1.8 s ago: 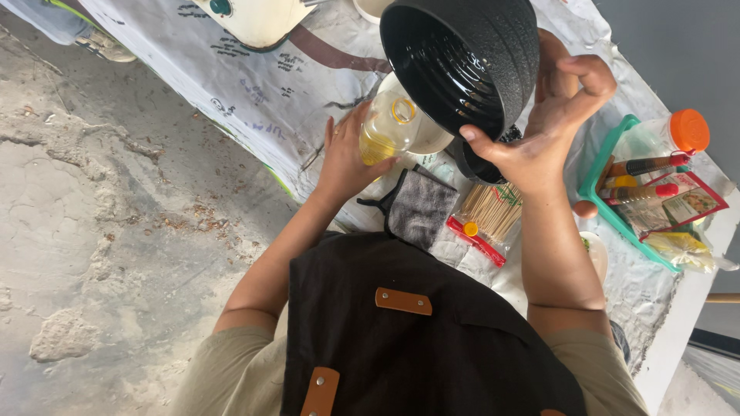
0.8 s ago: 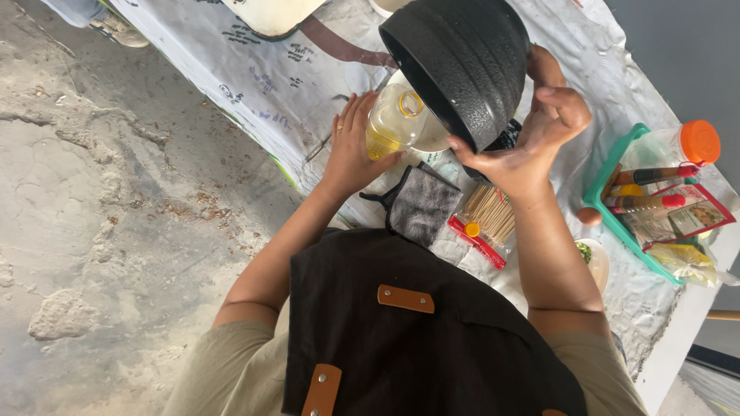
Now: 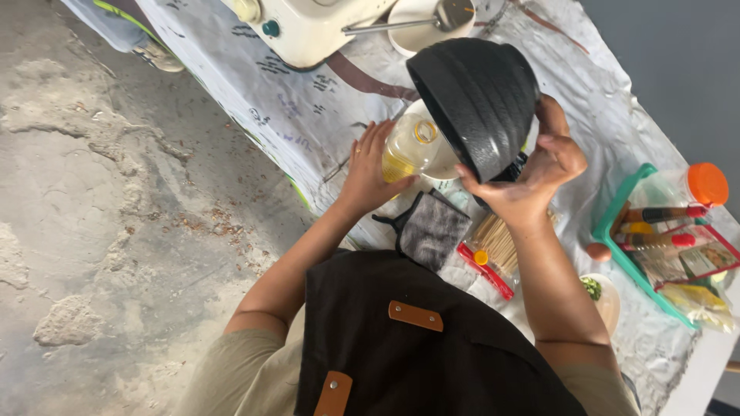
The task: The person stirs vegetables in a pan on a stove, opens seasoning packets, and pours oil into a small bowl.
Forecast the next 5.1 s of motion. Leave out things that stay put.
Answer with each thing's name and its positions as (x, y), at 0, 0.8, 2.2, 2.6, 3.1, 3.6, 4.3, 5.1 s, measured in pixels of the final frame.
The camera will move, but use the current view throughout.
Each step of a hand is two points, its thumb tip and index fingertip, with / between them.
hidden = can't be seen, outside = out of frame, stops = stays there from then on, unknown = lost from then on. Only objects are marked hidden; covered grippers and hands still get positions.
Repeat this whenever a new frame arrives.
black ribbed bowl: (473, 104) (474, 109) (299, 106) (308, 99) stops
clear plastic cooking oil bottle: (408, 148) (408, 151) (404, 178) (404, 178) (408, 179) (408, 180) (408, 182) (402, 182)
left hand: (414, 181)/(390, 123) (415, 184)/(391, 125) (291, 133)/(264, 123) (317, 159)/(279, 136) (395, 206)/(388, 143) (399, 214)/(390, 145) (400, 210)/(395, 147) (405, 216)/(399, 158)
right hand: (455, 167)/(541, 143) (455, 168)/(541, 143) (476, 107)/(469, 88) (470, 201)/(464, 189) (431, 217)/(429, 206) (424, 215)/(423, 208) (420, 213)/(419, 202) (406, 215)/(408, 205)

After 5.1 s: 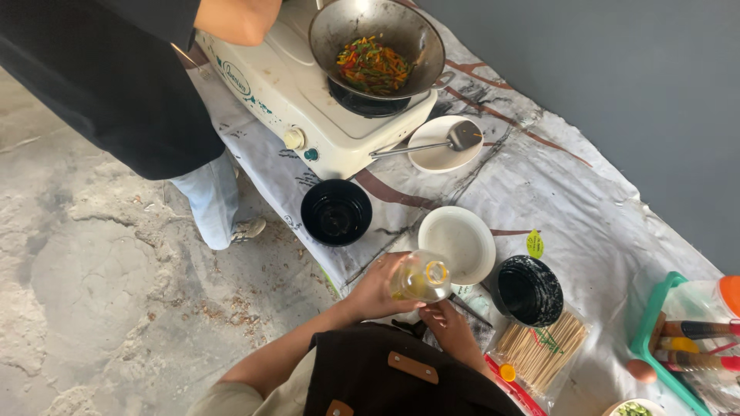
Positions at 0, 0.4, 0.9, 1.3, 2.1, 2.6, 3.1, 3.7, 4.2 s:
clear plastic cooking oil bottle: (419, 278) (376, 303) (332, 379) (359, 365) (453, 354) (434, 360) (434, 360) (436, 359) (430, 356)
left hand: (421, 310)/(414, 256) (394, 331)/(366, 281) (358, 384)/(306, 367) (381, 394)/(341, 355) (431, 402)/(410, 355) (434, 410)/(417, 365) (435, 409)/(419, 363) (428, 404)/(417, 359) (395, 377)/(375, 335)
right hand: (423, 311)/(425, 301) (444, 310)/(443, 297) (381, 343)/(371, 302) (372, 395)/(366, 329) (446, 382)/(454, 338) (431, 391)/(443, 343) (431, 389)/(440, 341) (435, 393)/(445, 342) (431, 393)/(437, 343)

